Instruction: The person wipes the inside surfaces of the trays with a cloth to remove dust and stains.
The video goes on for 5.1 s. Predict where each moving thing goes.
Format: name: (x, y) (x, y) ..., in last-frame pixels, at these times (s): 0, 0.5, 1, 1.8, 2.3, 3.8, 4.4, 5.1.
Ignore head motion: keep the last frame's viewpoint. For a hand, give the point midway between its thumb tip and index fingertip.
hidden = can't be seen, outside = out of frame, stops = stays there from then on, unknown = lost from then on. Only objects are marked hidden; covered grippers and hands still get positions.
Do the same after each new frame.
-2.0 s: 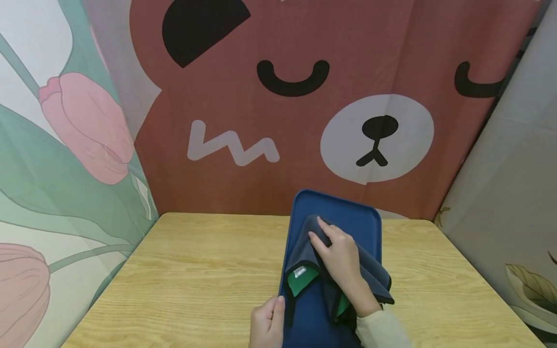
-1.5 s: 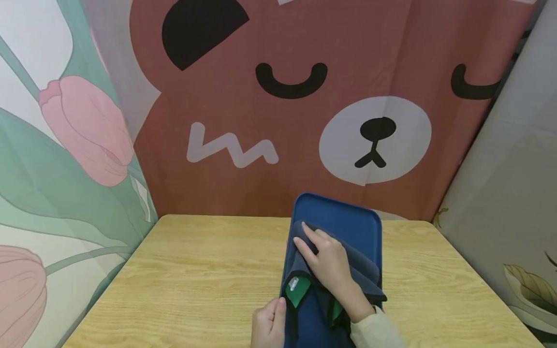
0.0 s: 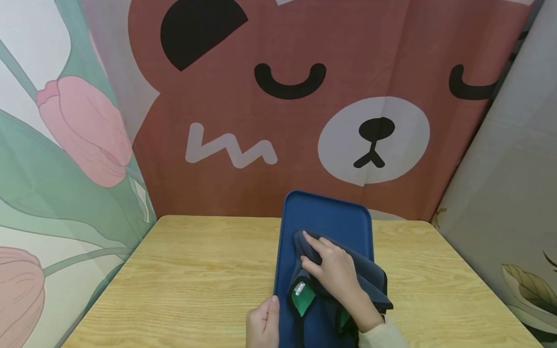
dark blue tray: (324, 270) (313, 266) (307, 263) (306, 261) stops
gray and green cloth: (337, 277) (346, 280) (348, 286) (350, 286) (342, 288) (312, 296) (316, 298) (325, 297)
left hand: (275, 312) (269, 309) (265, 306) (267, 303) (267, 303) (267, 302) (264, 302) (261, 302)
right hand: (306, 247) (322, 244) (336, 244) (341, 243) (328, 245) (271, 270) (276, 275) (287, 269)

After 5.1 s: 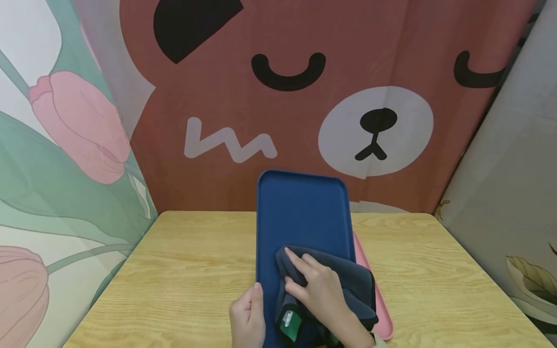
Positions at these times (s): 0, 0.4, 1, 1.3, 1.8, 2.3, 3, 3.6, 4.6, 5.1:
dark blue tray: (305, 255) (303, 255) (300, 254) (298, 253) (296, 252) stops
gray and green cloth: (326, 293) (332, 291) (338, 292) (339, 293) (346, 293) (347, 294) (344, 296) (341, 297) (336, 299) (335, 299)
right hand: (287, 265) (299, 260) (315, 255) (323, 253) (333, 253) (333, 253) (330, 255) (326, 256) (322, 259) (319, 260)

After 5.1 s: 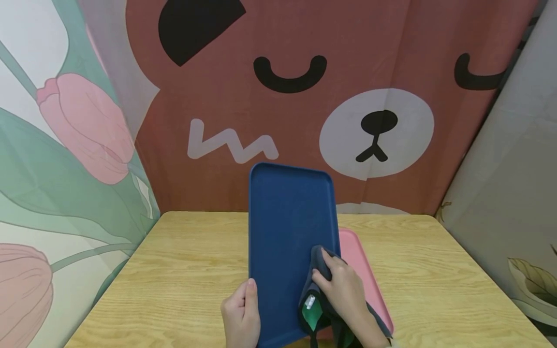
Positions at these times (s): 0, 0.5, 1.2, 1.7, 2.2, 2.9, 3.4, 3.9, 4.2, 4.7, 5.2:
gray and green cloth: (335, 299) (332, 300) (329, 301) (327, 303) (326, 303) (324, 304) (322, 305) (319, 307) (317, 309) stops
right hand: (320, 260) (315, 262) (311, 265) (307, 267) (304, 268) (302, 270) (297, 273) (291, 277) (289, 280) stops

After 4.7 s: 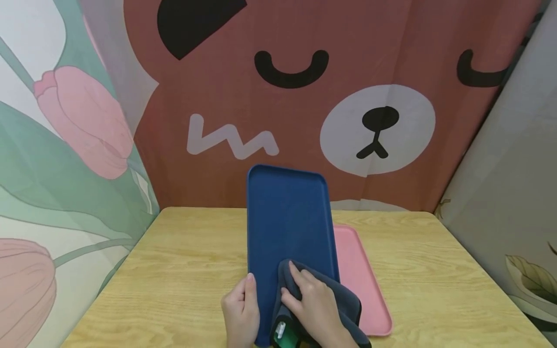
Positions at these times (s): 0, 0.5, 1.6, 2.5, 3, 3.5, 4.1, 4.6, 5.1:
gray and green cloth: (316, 306) (316, 308) (312, 312) (305, 317) stops
right hand: (287, 276) (286, 278) (280, 283) (269, 295) (261, 300) (260, 302) (261, 304) stops

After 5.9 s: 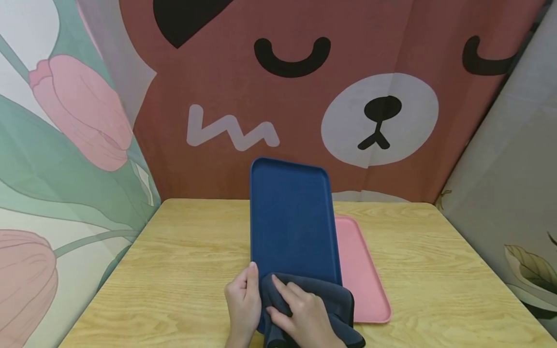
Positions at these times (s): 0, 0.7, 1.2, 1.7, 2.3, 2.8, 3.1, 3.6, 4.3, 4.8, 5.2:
dark blue tray: (294, 239) (294, 240) (293, 239) (292, 239) (290, 238) (287, 237) (286, 237) (283, 236) (279, 234) stops
gray and green cloth: (308, 311) (308, 313) (310, 314) (312, 314) (315, 313) (320, 311) (325, 310) (332, 310) (340, 308) (344, 308) (344, 308)
left hand: (255, 280) (255, 279) (255, 279) (254, 280) (252, 280) (249, 280) (247, 280) (246, 279) (241, 278) stops
right hand: (270, 295) (270, 295) (272, 295) (275, 294) (280, 291) (286, 287) (292, 285) (300, 280) (310, 276) (315, 275) (316, 276)

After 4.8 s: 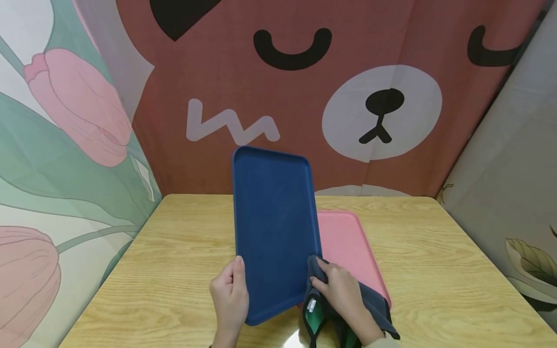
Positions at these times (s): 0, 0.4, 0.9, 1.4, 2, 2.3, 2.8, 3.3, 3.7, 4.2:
dark blue tray: (277, 230) (277, 230) (278, 230) (279, 231) (282, 234) (282, 236) (285, 238) (289, 242) (290, 243) (293, 246)
gray and green cloth: (345, 303) (345, 303) (346, 302) (348, 300) (354, 293) (358, 293) (357, 295) stops
left hand: (240, 274) (241, 275) (240, 273) (241, 273) (243, 271) (245, 271) (247, 269) (250, 270) (252, 268) (256, 268)
right hand: (316, 270) (317, 270) (318, 268) (326, 261) (347, 254) (351, 253) (349, 256) (346, 258) stops

